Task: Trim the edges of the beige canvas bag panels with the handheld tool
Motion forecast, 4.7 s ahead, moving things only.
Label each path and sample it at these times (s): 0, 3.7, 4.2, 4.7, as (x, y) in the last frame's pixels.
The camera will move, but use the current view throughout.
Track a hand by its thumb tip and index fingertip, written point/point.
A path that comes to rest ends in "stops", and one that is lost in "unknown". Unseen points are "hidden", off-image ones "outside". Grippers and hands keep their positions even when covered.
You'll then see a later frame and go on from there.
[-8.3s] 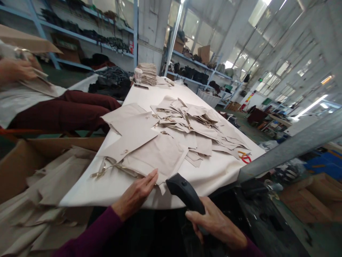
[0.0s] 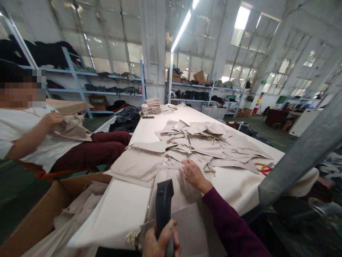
black handheld trimmer: (164, 208) hidden hidden (142, 237)
beige canvas bag panel: (177, 191) (182, 204) (142, 215) (121, 241)
right hand: (182, 169)/(182, 166) (187, 172)/(192, 171) (178, 201)/(172, 200) (165, 223)/(159, 227)

